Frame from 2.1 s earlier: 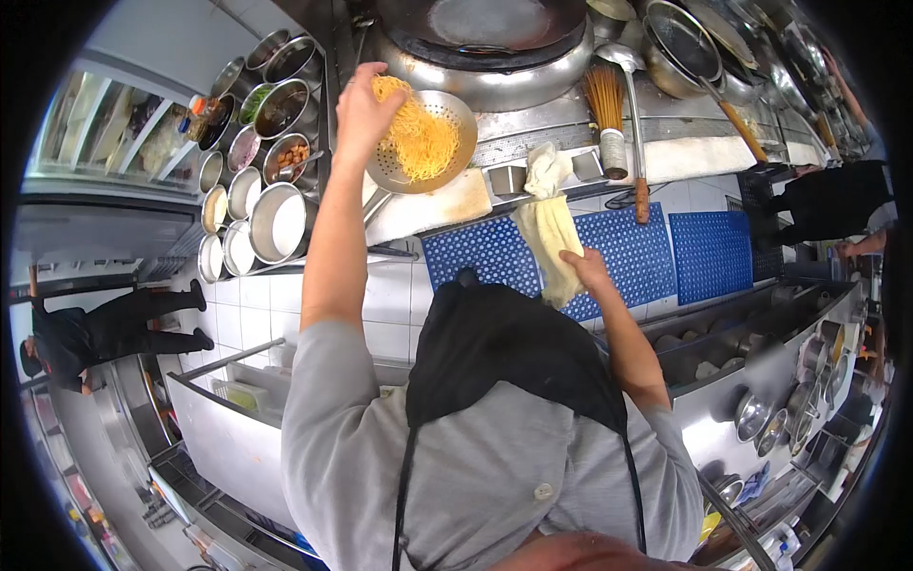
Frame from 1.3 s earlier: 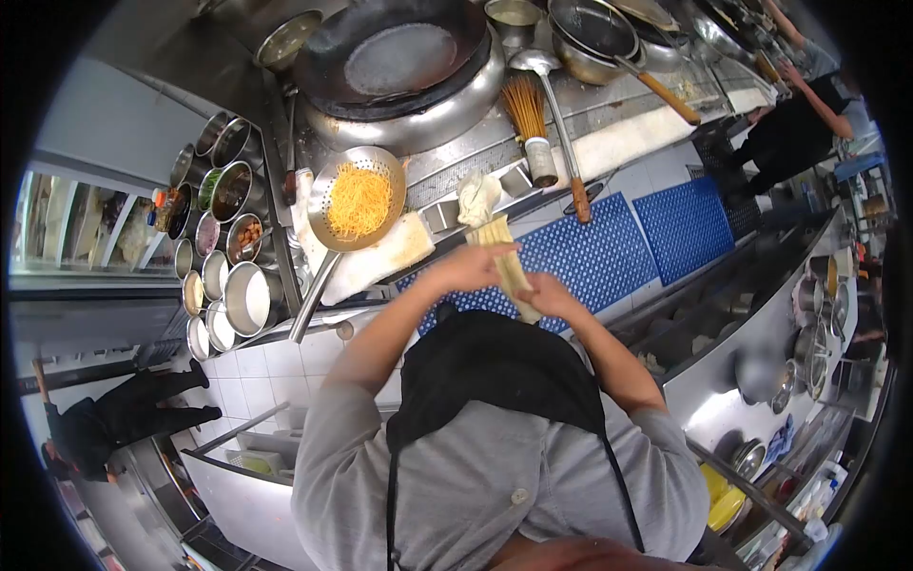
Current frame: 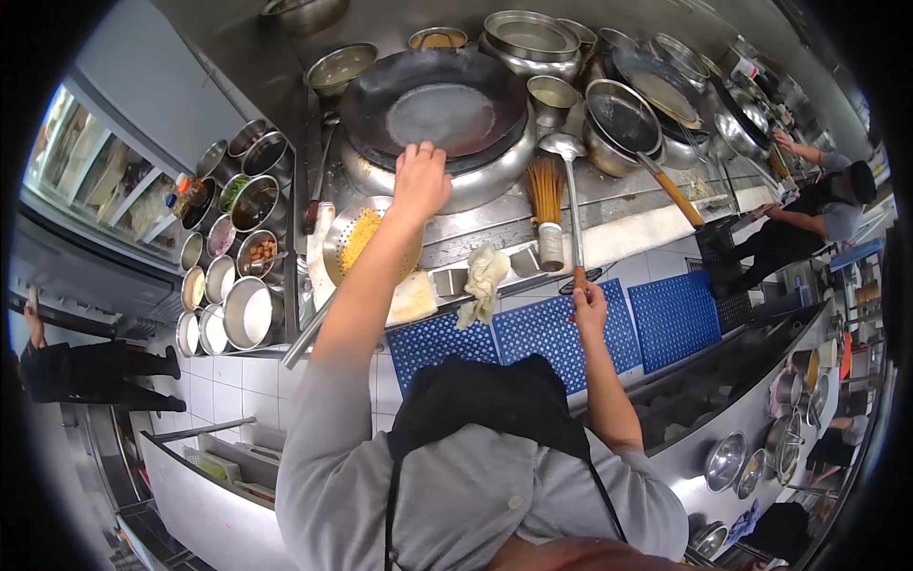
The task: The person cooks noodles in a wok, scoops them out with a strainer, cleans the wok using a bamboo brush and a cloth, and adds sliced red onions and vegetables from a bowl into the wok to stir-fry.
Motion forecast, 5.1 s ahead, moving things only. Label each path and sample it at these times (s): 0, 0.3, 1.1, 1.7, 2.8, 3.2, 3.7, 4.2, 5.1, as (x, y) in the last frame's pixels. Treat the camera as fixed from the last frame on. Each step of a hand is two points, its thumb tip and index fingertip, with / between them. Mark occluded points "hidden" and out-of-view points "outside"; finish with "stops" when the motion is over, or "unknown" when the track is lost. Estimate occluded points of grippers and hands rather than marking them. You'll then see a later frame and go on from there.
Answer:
left hand: (448, 177)/(441, 152) (454, 155)/(441, 161) (462, 158)/(449, 164) (463, 160)/(452, 164) (424, 364)/(420, 361) (392, 386)/(386, 386) (474, 343)/(458, 326) (487, 339)/(476, 343) (455, 383)/(452, 371)
right hand: (575, 288)/(580, 284) (588, 276)/(576, 283) (546, 364)/(548, 368) (539, 338)/(540, 342) (483, 329)/(491, 334) (563, 387)/(566, 393) (631, 410)/(633, 411) (658, 426)/(656, 432) (648, 423)/(649, 426)

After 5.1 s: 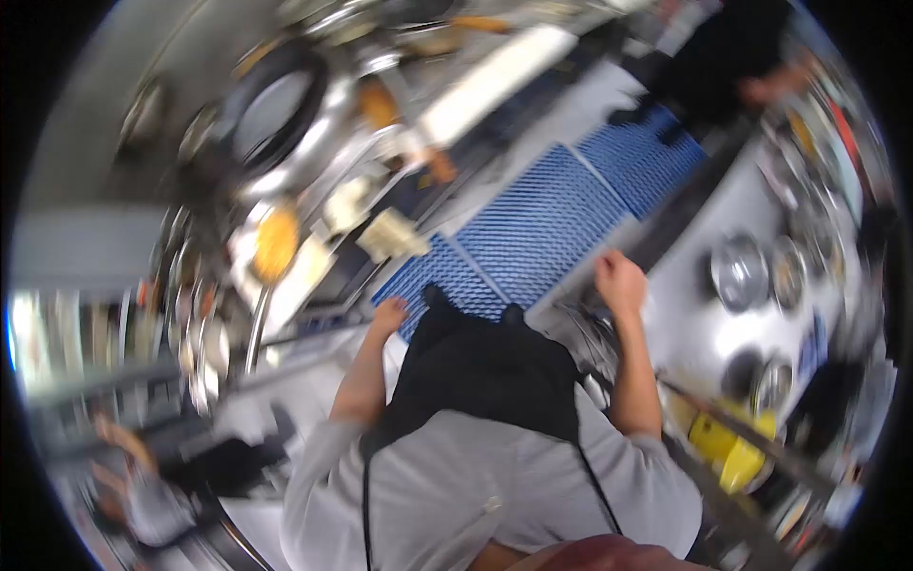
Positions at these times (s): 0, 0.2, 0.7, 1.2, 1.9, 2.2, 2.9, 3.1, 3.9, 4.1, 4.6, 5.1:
yellow noodles: (275, 243) (275, 243) (275, 243) (275, 243) (264, 245) (217, 223) (274, 113) (274, 113) (274, 113) (274, 113) (274, 113) hidden
perforated steel strainer: (271, 241) (271, 241) (271, 241) (271, 241) (261, 243) (215, 220) (201, 116) (210, 103) (181, 124) (201, 99) (167, 181) (233, 240)
steel ladle with wooden handle: (405, 108) (405, 108) (405, 108) (405, 108) (406, 100) (395, 84) (355, 81) (287, 95) (300, 87) (283, 98) (314, 87) (296, 105)
left hand: (407, 313)/(402, 304) (401, 323)/(401, 319) (398, 333)/(401, 332) (317, 311)/(314, 301) (287, 321)/(283, 312) (248, 305)/(239, 286) (222, 181)/(206, 173) (233, 168)/(212, 163) (215, 178)/(201, 171) (231, 172)/(207, 165) (213, 250)/(197, 239) (265, 310)/(259, 296)
right hand: (600, 260)/(607, 264) (595, 258)/(605, 262) (594, 262)/(604, 263) (584, 265)/(593, 264) (422, 150)/(427, 143) (410, 162)/(413, 157) (371, 126)/(374, 123) (300, 126)/(304, 125) (333, 107)/(319, 83) (314, 115)/(301, 93) (332, 95)/(326, 82) (294, 119)/(292, 114)

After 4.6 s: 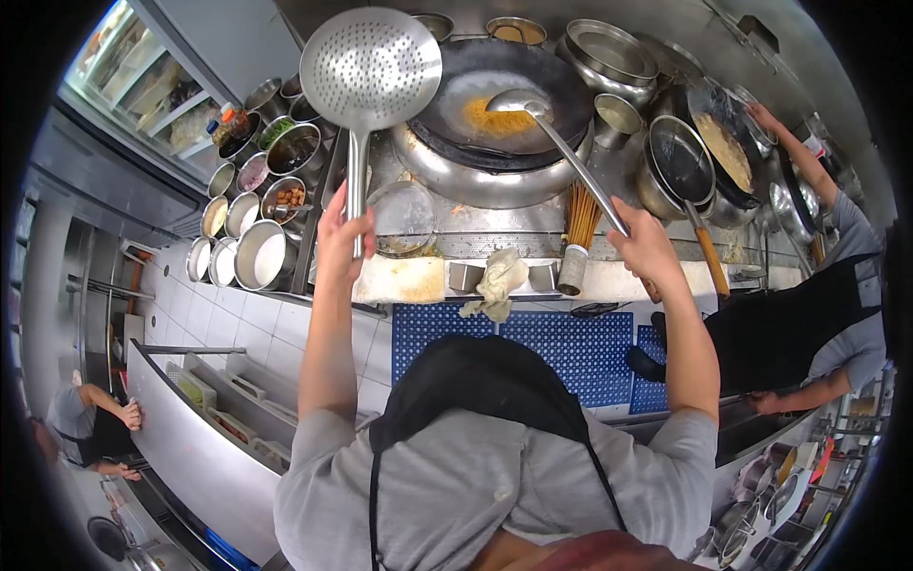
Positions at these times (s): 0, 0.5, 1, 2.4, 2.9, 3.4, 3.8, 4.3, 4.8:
perforated steel strainer: (369, 69) (372, 189) (345, 153) (379, 188) (393, 209) stops
steel ladle with wooden handle: (586, 174) (537, 148) (557, 148) (518, 140) (520, 141) (538, 156) (545, 165) (531, 135) (550, 133)
left hand: (372, 219)/(357, 177) (363, 309)/(360, 279) (347, 293)/(333, 252) (363, 311)/(361, 281) (332, 304)/(325, 288) (496, 161)/(487, 149) (513, 148)/(502, 151) (512, 154)/(505, 153) (371, 286)/(358, 260)
right hand: (614, 233)/(613, 204) (546, 178)/(542, 165) (574, 204)/(581, 176) (549, 182)/(543, 172) (538, 179)/(532, 172) (535, 213)/(551, 192) (540, 222)/(553, 199) (538, 163)/(539, 162) (548, 165)/(548, 158)

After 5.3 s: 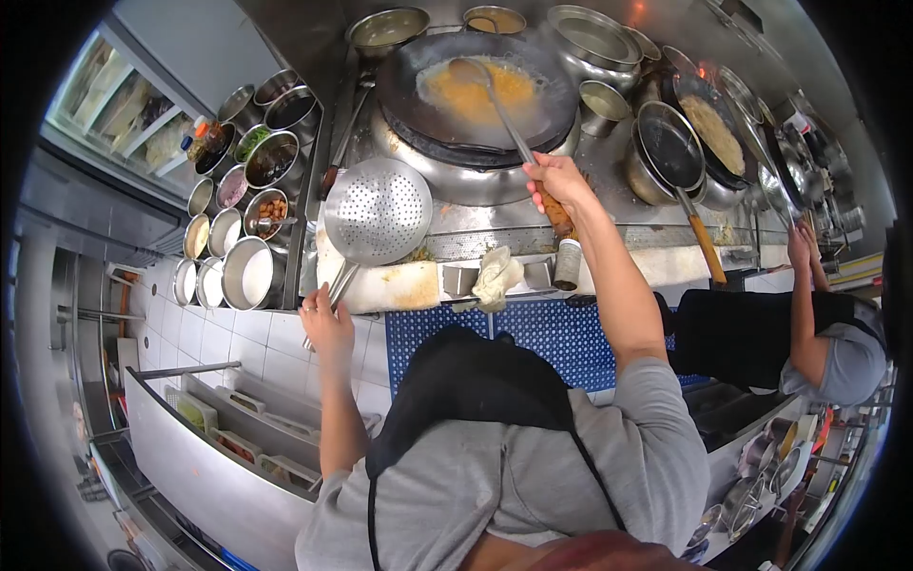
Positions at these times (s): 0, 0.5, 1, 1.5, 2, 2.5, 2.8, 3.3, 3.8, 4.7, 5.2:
steel ladle with wooden handle: (516, 137) (537, 125) (522, 150) (536, 150) (525, 96) (507, 109) (542, 148) (606, 263) (610, 281) stops
white cloth: (496, 276) (496, 276) (496, 276) (496, 276) (496, 276) (496, 276) (496, 276) (502, 279) (521, 311) (580, 382) (588, 380)
left hand: (335, 297)/(323, 281) (396, 357)/(397, 354) (370, 369)/(375, 359) (389, 358)/(394, 357) (378, 351)/(380, 348) (366, 383)/(367, 384) (392, 349)/(390, 350) (502, 289)/(496, 263) (541, 325)/(550, 308) (602, 405)/(615, 385) (612, 352)/(607, 350)
right hand: (525, 166)/(522, 163) (540, 162)/(542, 149) (548, 187)/(539, 182) (546, 196)/(555, 172) (526, 123)/(535, 118) (523, 138)/(527, 125) (547, 210)/(566, 185) (584, 304)/(607, 287) (589, 386)/(593, 377) (603, 422)/(618, 414) (624, 425)/(630, 409)

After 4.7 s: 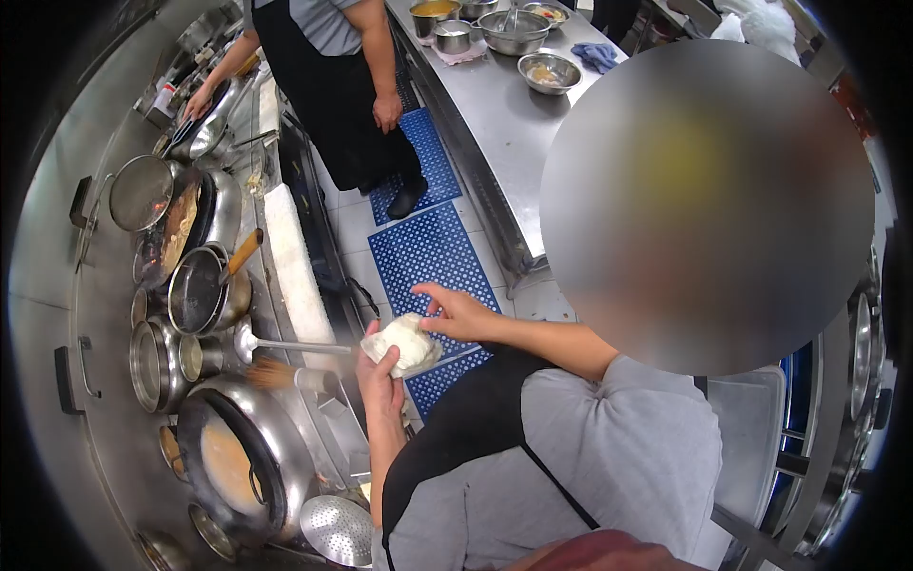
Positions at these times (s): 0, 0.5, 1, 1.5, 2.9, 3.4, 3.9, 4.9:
steel ladle with wooden handle: (307, 347) (307, 347) (307, 347) (307, 347) (307, 347) (270, 363) (145, 406) (147, 382)
white cloth: (402, 344) (400, 333) (398, 325) (418, 306) (471, 468) (472, 461) (498, 485) (458, 483)
left hand: (395, 345)/(382, 323) (347, 350)/(354, 343) (369, 333)/(378, 327) (381, 316)/(395, 299) (474, 461)/(467, 476) (474, 461)/(464, 473) (491, 484)/(494, 492) (442, 481)/(449, 488)
right hand: (419, 327)/(415, 297) (416, 298)/(401, 292) (408, 287)/(411, 277) (427, 258)/(422, 279) (379, 337)/(369, 328) (338, 378)/(338, 373) (168, 426)/(169, 422) (163, 384)/(164, 383)

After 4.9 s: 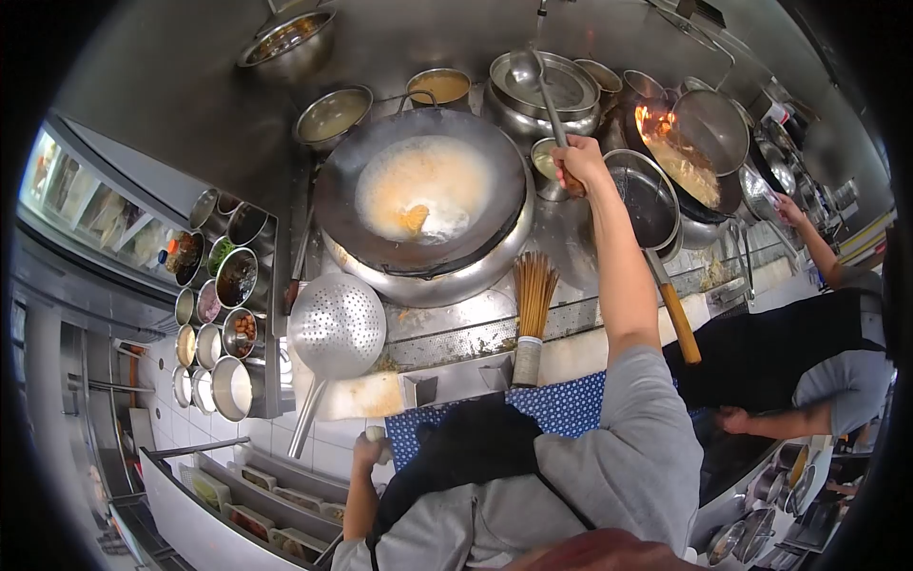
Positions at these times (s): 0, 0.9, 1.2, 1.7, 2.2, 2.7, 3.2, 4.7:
steel ladle with wooden handle: (552, 114) (557, 110) (505, 159) (449, 200) (442, 267) (461, 234) (448, 229) (428, 228)
white cloth: (377, 441) (381, 469) (375, 449) (360, 475) (374, 437) (355, 436) (323, 429) (339, 429)
left hand: (386, 439)/(375, 438) (392, 468)/(384, 468) (384, 452)/(376, 451) (367, 471)/(354, 473) (381, 441)/(372, 439) (363, 449)/(348, 431) (329, 434)/(311, 418) (354, 434)/(340, 420)
right hand: (554, 151)/(556, 153) (568, 123)/(570, 130) (525, 174)/(517, 182) (459, 244)/(461, 245) (484, 334)/(475, 287) (483, 296)/(486, 255) (463, 281)/(471, 242) (455, 276)/(457, 268)

